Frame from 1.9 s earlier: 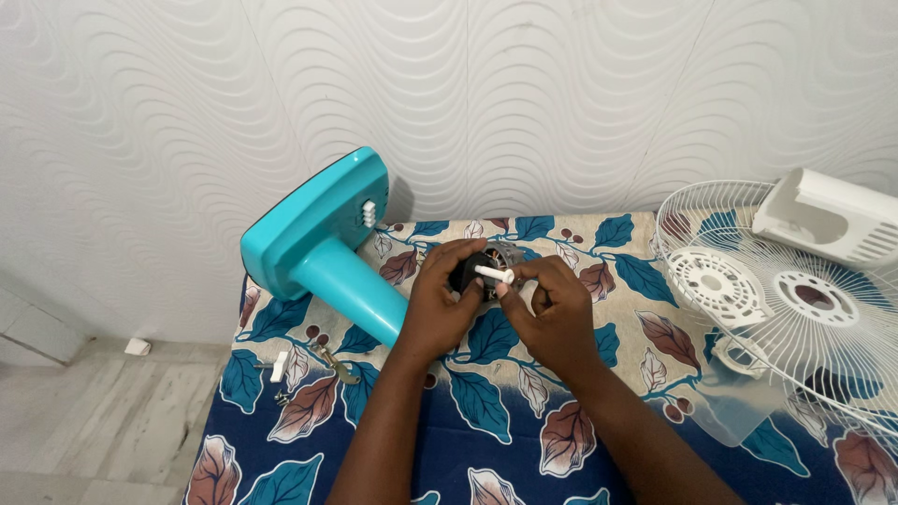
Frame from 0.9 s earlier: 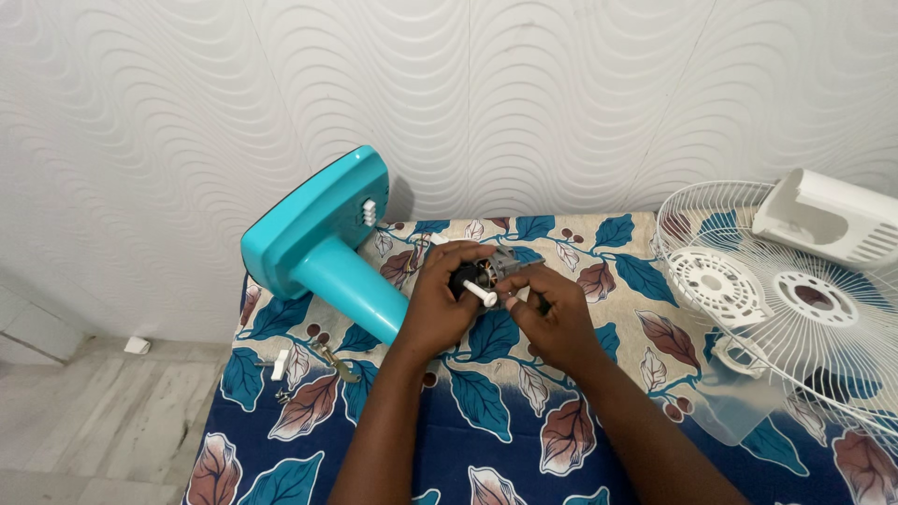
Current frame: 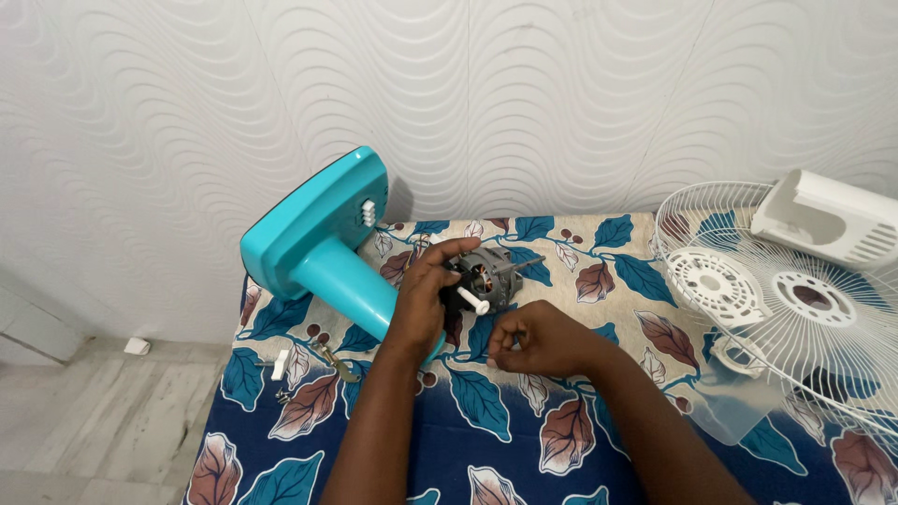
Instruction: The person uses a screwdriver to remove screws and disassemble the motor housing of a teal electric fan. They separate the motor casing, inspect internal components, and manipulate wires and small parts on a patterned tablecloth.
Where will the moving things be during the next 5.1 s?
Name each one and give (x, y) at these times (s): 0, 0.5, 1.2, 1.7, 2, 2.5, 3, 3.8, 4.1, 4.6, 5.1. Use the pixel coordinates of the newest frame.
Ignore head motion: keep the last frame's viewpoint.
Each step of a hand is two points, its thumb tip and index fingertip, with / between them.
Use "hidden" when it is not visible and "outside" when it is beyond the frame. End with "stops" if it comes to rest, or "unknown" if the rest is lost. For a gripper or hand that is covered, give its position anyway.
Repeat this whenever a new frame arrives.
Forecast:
grey metal fan motor: (485, 276) (481, 278) (482, 273) (492, 265) stops
white plastic oscillation knob: (473, 300) (472, 303) (475, 300) (489, 286) (489, 298) (485, 298) (492, 296) stops
black plastic gearbox cover: (456, 290) (455, 292) (460, 289) (471, 277) (479, 286) (471, 288) (473, 288) (476, 290) (477, 294) (477, 294) (476, 287)
left hand: (451, 278)/(476, 247) (445, 272)/(470, 241) (462, 287)/(472, 245) (463, 289)/(477, 251) (482, 306)/(484, 253) (470, 313)/(462, 269) (479, 315)/(471, 274) (486, 308)/(483, 272) (479, 302)/(483, 280) (480, 302)/(483, 284) (482, 301)/(457, 260)
right hand: (494, 367)/(497, 359) (488, 327)/(503, 290) (491, 306)/(513, 261) (505, 293)/(524, 254) (503, 300)/(523, 257) (501, 301)/(526, 256) (506, 303)/(530, 259) (493, 307)/(508, 303) (493, 316)/(503, 299) (491, 316)/(503, 301) (497, 313)/(505, 306)

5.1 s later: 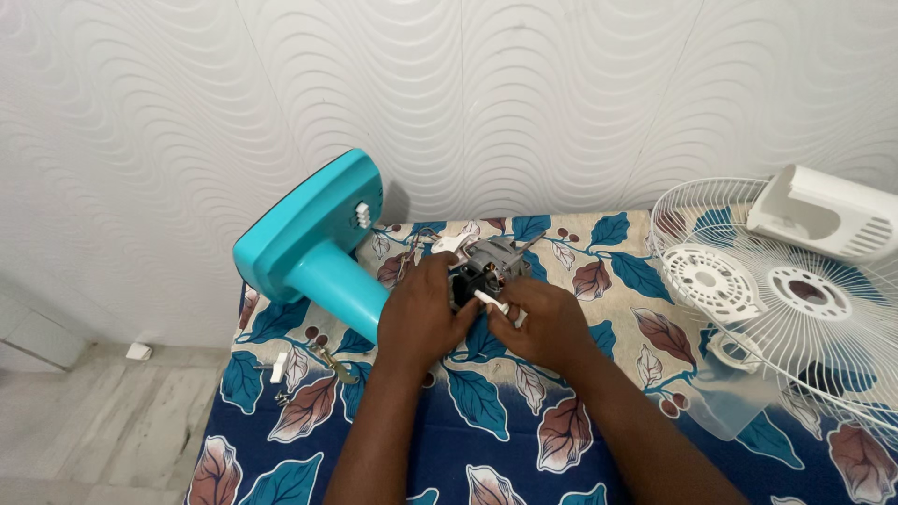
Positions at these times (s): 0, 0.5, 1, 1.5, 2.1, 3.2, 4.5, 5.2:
white plastic oscillation knob: (491, 300) (484, 300) (488, 303) (487, 302) (491, 306) (516, 308) (510, 286) (518, 281)
black plastic gearbox cover: (471, 288) (467, 287) (468, 289) (467, 292) (473, 299) (493, 301) (489, 287) (492, 284)
left hand: (478, 301)/(452, 261) (474, 305)/(447, 279) (475, 305)/(453, 283) (484, 316)/(462, 269) (479, 321)/(469, 278) (456, 308)/(457, 276) (461, 289)/(467, 274) (461, 284)/(459, 286)
right hand: (493, 314)/(500, 307) (489, 309)/(506, 313) (488, 317)/(503, 307) (487, 316)/(504, 309) (478, 321)/(493, 299) (500, 315)/(511, 302) (516, 284)/(511, 296) (511, 287)/(506, 282)

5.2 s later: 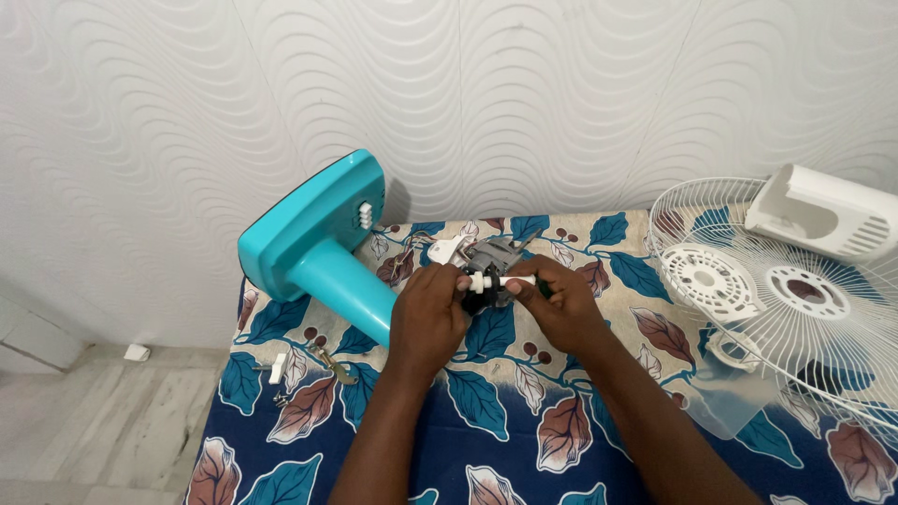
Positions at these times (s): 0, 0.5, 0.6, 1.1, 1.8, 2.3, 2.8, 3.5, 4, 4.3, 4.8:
left hand: (462, 283)/(460, 285) (464, 272)/(454, 287) (467, 273)/(459, 282) (462, 278)/(461, 278) (453, 269)/(454, 266) (450, 263)/(458, 259) (454, 272)/(453, 260) (452, 273)/(456, 264) stops
right hand: (511, 286)/(506, 281) (505, 286)/(505, 280) (508, 285)/(506, 287) (508, 274)/(515, 308) (511, 280)/(511, 273) stops

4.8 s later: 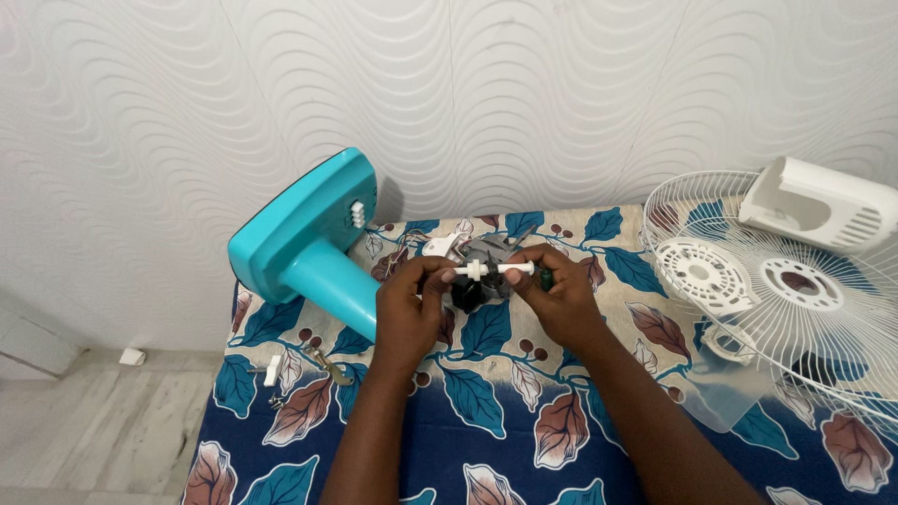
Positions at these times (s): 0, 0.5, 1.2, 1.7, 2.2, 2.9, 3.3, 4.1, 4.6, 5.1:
white plastic oscillation knob: (516, 267) (519, 266) (517, 267) (518, 267) (521, 266) (526, 267) (511, 292) (486, 347) stops
black plastic gearbox cover: (492, 271) (494, 272) (492, 271) (493, 271) (493, 273) (488, 276) (477, 269) (482, 271) (491, 278) (523, 270)
green-handled screwdriver: (546, 278) (547, 278) (545, 277) (547, 277) (549, 278) (553, 277) (539, 291) (539, 293) (532, 295) (558, 276)
right hand: (509, 276)/(510, 266) (510, 274)/(511, 268) (511, 272)/(510, 270) (512, 272)/(512, 268) (516, 271)/(514, 271) (521, 266)/(518, 271) (503, 305)/(505, 291) (491, 310)/(500, 277) (488, 320)/(491, 257) (507, 296)/(528, 255)

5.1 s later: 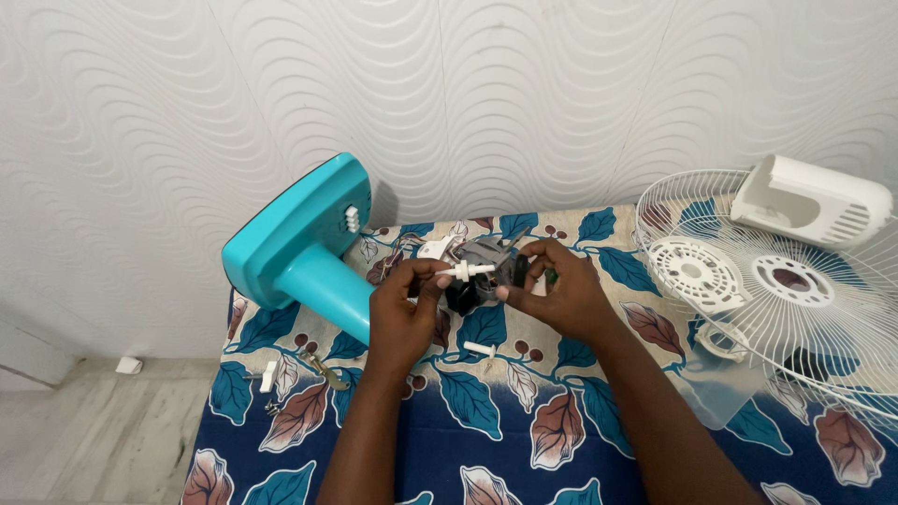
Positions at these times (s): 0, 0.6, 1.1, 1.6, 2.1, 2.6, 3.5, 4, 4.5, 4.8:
white plastic gear shaft: (463, 271) (473, 277) (485, 290) (487, 286) (562, 259) (568, 271) (570, 275) (574, 286) (579, 296) (579, 296)
black plastic gearbox cover: (515, 271) hidden hidden hidden (558, 303) stops
green-handled screwdriver: (550, 276) (542, 284) (536, 290) (540, 289) hidden hidden hidden (538, 309) (511, 332) (512, 330)
left hand: (446, 277)/(445, 268) (454, 276)/(451, 269) (466, 290)/(466, 283) (470, 288)/(464, 292) (497, 318)/(475, 316) (497, 315)/(474, 318) (496, 311)/(473, 318) (494, 311)/(473, 320) (490, 308)/(473, 316) (490, 325)/(475, 323)
right hand: (499, 297)/(519, 255) (533, 285)/(557, 276) (495, 306)/(495, 288) (500, 289)/(499, 289) (571, 233)/(557, 240) (565, 280)/(577, 278) (562, 281)/(580, 289) (502, 319)/(515, 316) (494, 355)/(498, 345) (492, 351)/(500, 337)

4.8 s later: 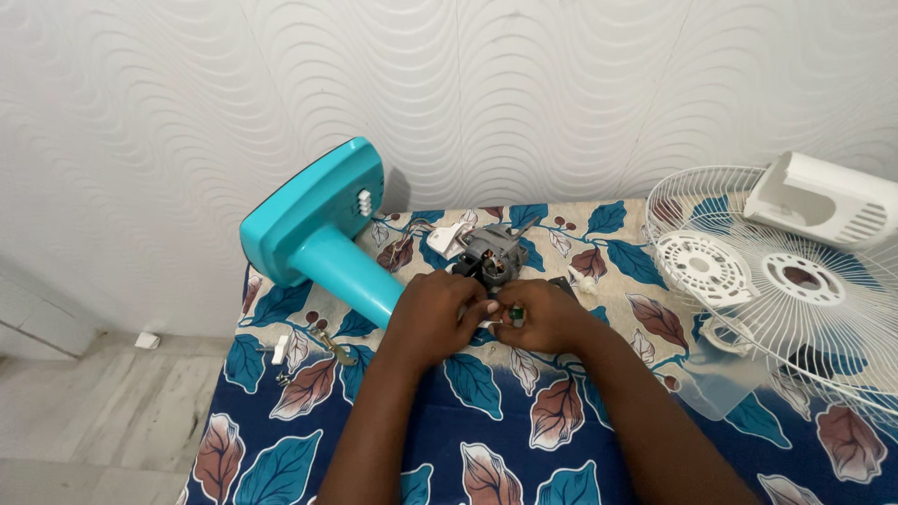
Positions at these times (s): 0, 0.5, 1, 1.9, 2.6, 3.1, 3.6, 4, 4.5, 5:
left hand: (496, 307)/(481, 305) (479, 334)/(474, 328) (480, 342)/(473, 336) (365, 374)/(362, 363) (414, 378)/(405, 377) (300, 389)/(292, 388) (283, 397)/(277, 386) (331, 377)/(321, 365) (490, 366)/(483, 352) (480, 358)/(474, 355)

